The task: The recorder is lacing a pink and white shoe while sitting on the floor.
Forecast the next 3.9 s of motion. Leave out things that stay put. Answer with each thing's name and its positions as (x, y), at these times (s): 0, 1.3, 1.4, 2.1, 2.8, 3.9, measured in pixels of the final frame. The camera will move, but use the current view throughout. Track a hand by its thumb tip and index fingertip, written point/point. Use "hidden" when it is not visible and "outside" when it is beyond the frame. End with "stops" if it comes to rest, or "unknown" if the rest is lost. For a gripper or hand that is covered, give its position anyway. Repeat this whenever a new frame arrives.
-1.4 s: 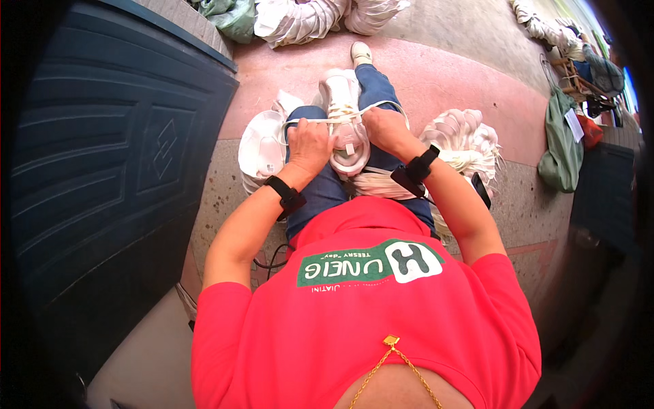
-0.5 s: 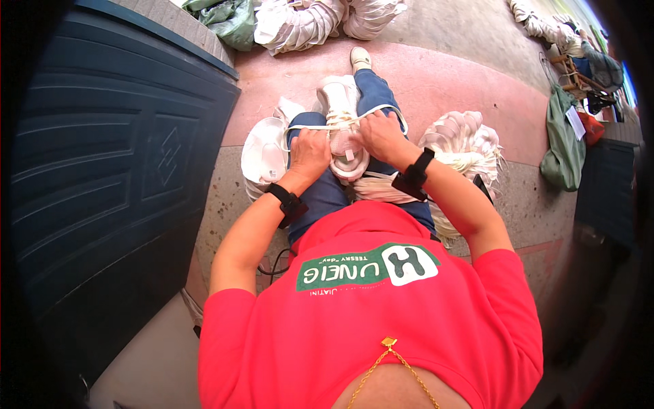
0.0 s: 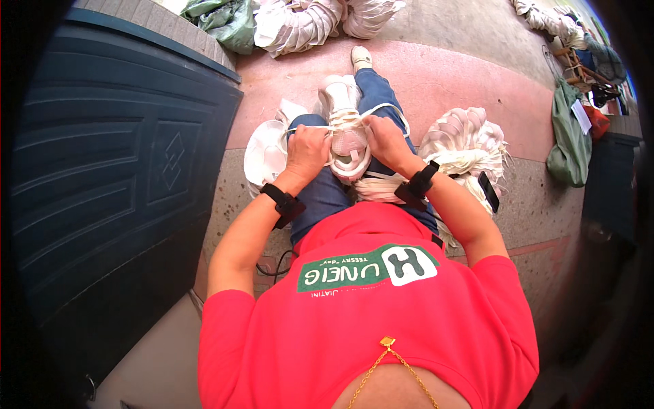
white shoelace: (345, 123) (373, 108) (343, 117) (340, 121) (339, 125) (342, 127)
left hand: (328, 140)/(328, 135) (327, 114)/(334, 97) (316, 129)/(324, 113) (314, 136)/(312, 133) (324, 133)/(321, 130) (275, 128)/(278, 121)
right hand: (370, 132)/(367, 128) (468, 38)/(469, 31) (413, 49)/(397, 50) (336, 138)/(340, 139) (408, 117)/(406, 110) (387, 116)/(384, 117)

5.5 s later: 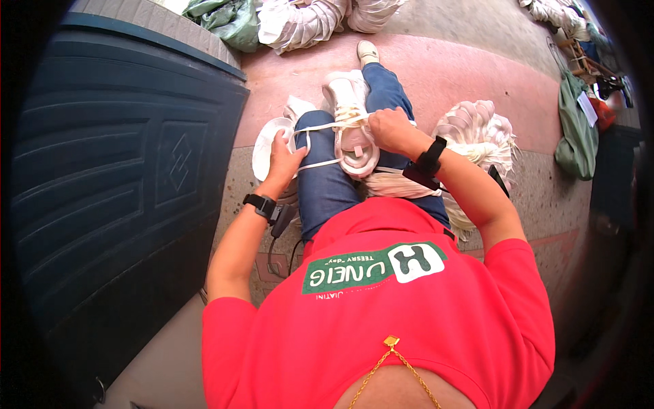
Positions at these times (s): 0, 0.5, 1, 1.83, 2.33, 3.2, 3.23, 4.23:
white shoelace: (348, 121) (352, 119) (350, 123) (351, 121) (351, 119) (354, 117) (354, 118) (364, 122)
left hand: (300, 148)/(283, 131) (321, 151)/(318, 149) (328, 144)/(327, 143) (344, 139)/(339, 140) (349, 142)/(344, 142) (357, 144)/(351, 139) (358, 144)/(353, 138) (258, 163)/(245, 155)
right hand: (375, 130)/(376, 127) (377, 133)/(377, 131) (373, 139)/(373, 135) (359, 144)/(363, 144) (367, 139)/(370, 138) (371, 138)/(370, 133) (370, 138)/(370, 135) (438, 134)/(437, 131)

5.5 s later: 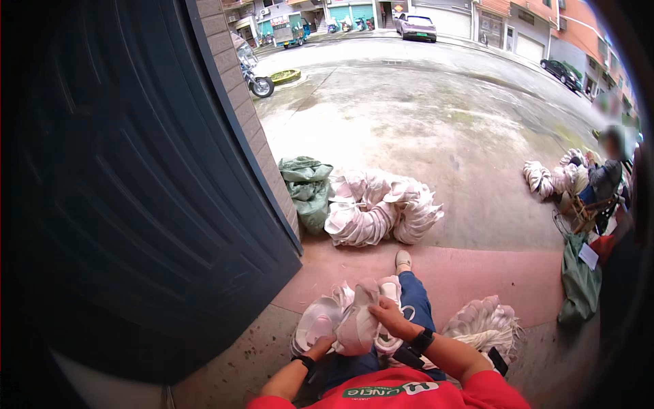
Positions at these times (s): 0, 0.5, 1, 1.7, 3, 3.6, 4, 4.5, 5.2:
pink and white shoe upper: (359, 321) (404, 310) (384, 314) (385, 315) (388, 311) (388, 311) (389, 312) (393, 311) (409, 305)
stack of shoe uppers: (319, 325) (326, 309) (322, 315) stops
left hand: (336, 336)/(339, 340) (360, 338)/(361, 321) (372, 334)/(373, 327) (374, 343)/(384, 327) (373, 321)/(368, 320) (367, 320)/(364, 312) (369, 322)/(363, 321) (367, 352)/(363, 350) (397, 343)/(396, 342)
right hand: (369, 308)/(364, 304) (425, 292)/(420, 289) (412, 301)/(406, 309) (402, 315)/(393, 318) (399, 324)/(405, 322) (401, 325)/(404, 321) (388, 312)/(382, 306) (398, 351)/(393, 338) (419, 356)/(421, 354)

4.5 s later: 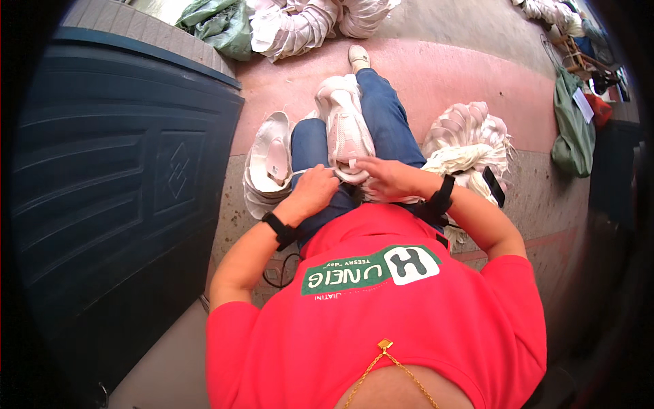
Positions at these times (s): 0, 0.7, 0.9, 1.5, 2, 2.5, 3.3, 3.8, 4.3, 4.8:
pink and white shoe upper: (346, 133) (366, 122) (366, 122) (366, 122) (366, 122) (350, 131) stops
white shoelace: hidden hidden (383, 174) (369, 156) (338, 153) (370, 119) (348, 114) (348, 114) (346, 113) (349, 108)
left hand: (335, 188)/(329, 186) (368, 169)/(368, 168) (378, 179)/(380, 170) (347, 161)/(347, 170) (339, 145)/(343, 154) (345, 121)/(335, 112) (346, 118)/(336, 113) (345, 117)/(336, 113) (342, 117)/(335, 114) (341, 114)/(343, 102)
right hand: (372, 182)/(361, 165) (401, 182)/(403, 179) (392, 174)/(394, 173) (391, 149)/(392, 148) (342, 152)/(340, 165) (371, 120)/(365, 124) (359, 113)/(359, 114) (356, 113)/(358, 113) (354, 111)/(354, 112) (353, 114)/(352, 99)

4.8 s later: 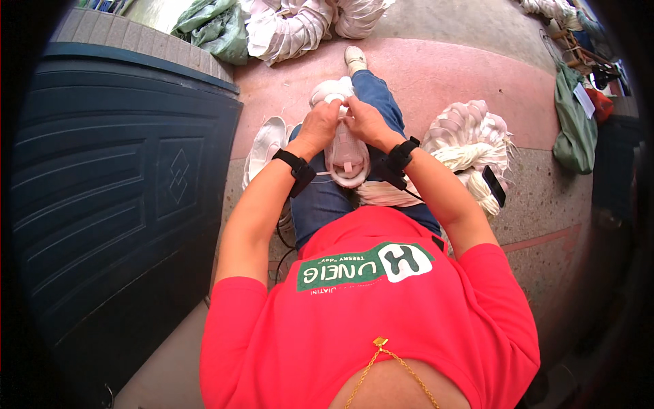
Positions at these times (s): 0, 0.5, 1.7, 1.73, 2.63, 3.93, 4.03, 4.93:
white shoelace: (343, 112) (339, 118) (348, 116) (349, 116) (347, 121) (341, 119) (338, 117) (330, 115)
left hand: (335, 119)/(336, 107) (163, 175)/(164, 179) (349, 117)/(351, 120) (350, 116)/(351, 119) (344, 123)/(343, 122) (322, 145)/(323, 145) (310, 142)/(314, 141) (323, 123)/(322, 125)
right hand: (348, 119)/(346, 104) (463, 119)/(456, 114) (360, 121)/(360, 122) (359, 119)/(359, 121) (351, 132)/(359, 123) (346, 155)/(341, 149) (343, 182)/(341, 181) (337, 116)/(343, 113)

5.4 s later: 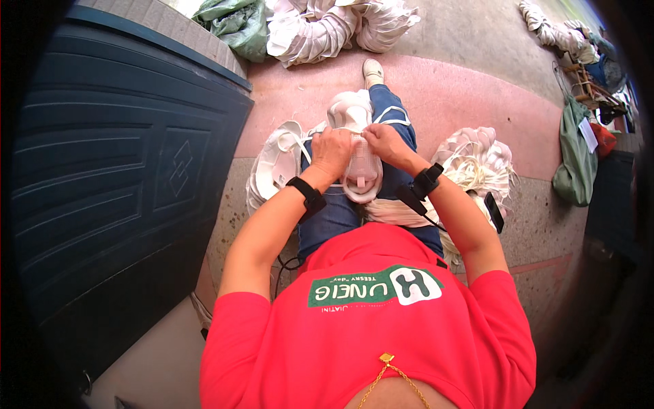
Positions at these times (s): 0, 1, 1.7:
white shoelace: (358, 133) (346, 138) (374, 129)
left hand: (357, 143)/(346, 140) (346, 144)/(346, 139) (383, 161)/(383, 156)
right hand: (365, 133)/(365, 139) (353, 142)/(357, 144) (379, 128)/(375, 136)

